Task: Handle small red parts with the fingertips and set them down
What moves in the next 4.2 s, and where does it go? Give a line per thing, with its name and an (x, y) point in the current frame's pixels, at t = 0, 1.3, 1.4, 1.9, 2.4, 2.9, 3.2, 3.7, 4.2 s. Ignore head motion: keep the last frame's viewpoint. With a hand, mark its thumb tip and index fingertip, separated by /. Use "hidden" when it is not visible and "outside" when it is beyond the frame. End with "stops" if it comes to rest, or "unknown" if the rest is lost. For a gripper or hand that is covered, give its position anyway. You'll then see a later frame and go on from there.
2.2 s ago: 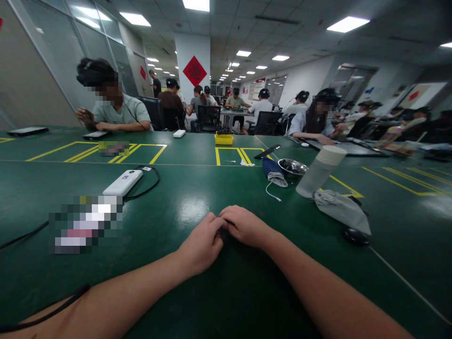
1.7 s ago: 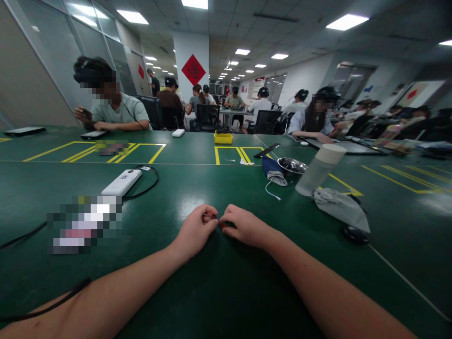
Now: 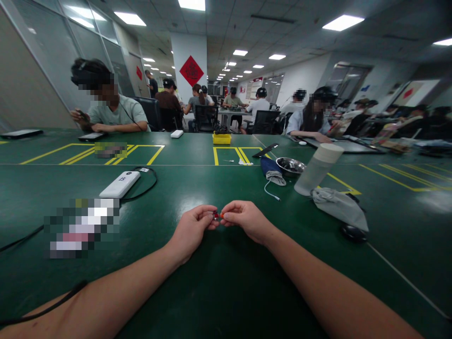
small orange-red plastic cap: (221, 217) (224, 222) (225, 222) (231, 220) (228, 223) (225, 218) stops
right hand: (224, 218)/(223, 214) (225, 220)/(222, 220) (228, 223)/(224, 221) (234, 220)/(228, 220) (232, 224)/(226, 222) (224, 220)/(221, 217) stops

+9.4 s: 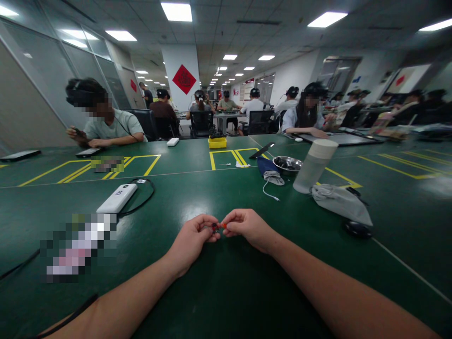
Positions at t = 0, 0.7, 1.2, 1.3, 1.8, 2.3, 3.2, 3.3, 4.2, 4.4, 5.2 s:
left hand: (216, 229)/(219, 224) (216, 229)/(219, 221) (217, 231)/(219, 220) (217, 233)/(218, 221) (218, 235)/(220, 229) (218, 236)/(219, 229) (215, 236)/(221, 230) (215, 236)/(221, 229) (216, 235)/(220, 231) stops
right hand: (226, 229)/(224, 225) (224, 232)/(223, 226) (225, 225)/(224, 225) (225, 228)/(223, 226) (224, 233)/(222, 227) (225, 234)/(217, 224) (226, 234)/(216, 221) (227, 235)/(216, 221) (225, 237)/(215, 223) (225, 237)/(215, 223) (227, 227)/(220, 222)

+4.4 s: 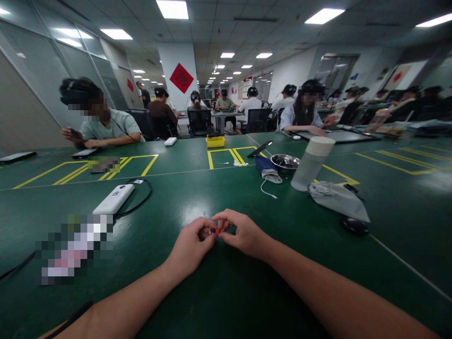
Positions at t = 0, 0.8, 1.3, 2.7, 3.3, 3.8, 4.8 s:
left hand: (213, 236)/(216, 232) (211, 236)/(216, 234) (212, 236)/(217, 235) (214, 230)/(214, 226) (215, 228)/(218, 225) (215, 230)/(217, 224) (214, 229)/(222, 220)
right hand: (223, 236)/(212, 223) (224, 227)/(217, 222) (224, 225)/(220, 224) (222, 229)/(220, 225) (222, 228)/(221, 224) (222, 228)/(222, 221) (223, 232)/(218, 226)

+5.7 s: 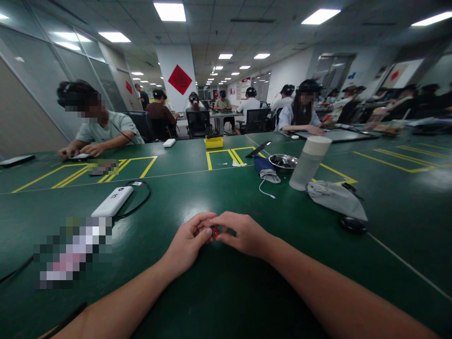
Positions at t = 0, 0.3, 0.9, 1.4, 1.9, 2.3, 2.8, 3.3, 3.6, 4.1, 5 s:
small orange-red plastic cap: (217, 234) (219, 234) hidden hidden hidden (278, 208) (278, 208) (278, 208) (278, 208) (257, 217) (221, 231)
small red and silver switch: (214, 230) (217, 229) hidden hidden hidden hidden hidden (228, 239) (225, 242) (220, 246) (214, 234)
left hand: (212, 230)/(216, 217) (215, 233)/(217, 217) (210, 234)/(216, 230) (210, 238)/(217, 223) (214, 241)/(221, 226) (214, 242)/(222, 229) (214, 240)/(222, 230) (209, 232)/(215, 229) (224, 258)/(233, 249) (222, 252)/(228, 243) (215, 235)/(217, 231)
right hand: (220, 240)/(209, 225) (223, 238)/(214, 228) (220, 217)/(214, 218) (224, 220)/(223, 225) (295, 186)/(293, 185) (315, 179)/(299, 182) (298, 179)/(284, 189) (235, 204)/(226, 213) (228, 224)/(211, 214) (231, 230)/(219, 229) (225, 230)/(220, 226)

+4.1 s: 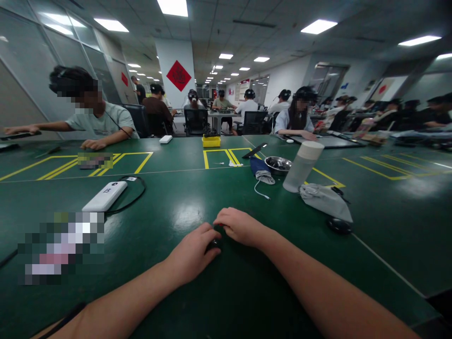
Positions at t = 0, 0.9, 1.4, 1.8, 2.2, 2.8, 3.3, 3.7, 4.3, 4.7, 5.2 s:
small orange-red plastic cap: (254, 214) (219, 227) (217, 219) (218, 221) stops
small red and silver switch: (215, 243) (210, 231) (207, 224) (208, 223) (210, 224) (212, 226) (211, 225) stops
left hand: (217, 249)/(223, 240) (211, 232)/(212, 228) (208, 229)/(213, 220) (208, 227)/(211, 217) (210, 228)/(213, 217) (211, 229)/(214, 218) (209, 227)/(216, 220) stops
right hand: (226, 227)/(214, 227) (221, 227)/(216, 223) (220, 224)/(213, 218) (220, 229)/(216, 221) (220, 229)/(216, 225) (219, 227)/(215, 223) (220, 226)/(216, 223) (220, 224)/(217, 223) (219, 227)/(216, 224) (223, 210)/(217, 221) (220, 228)/(217, 225)

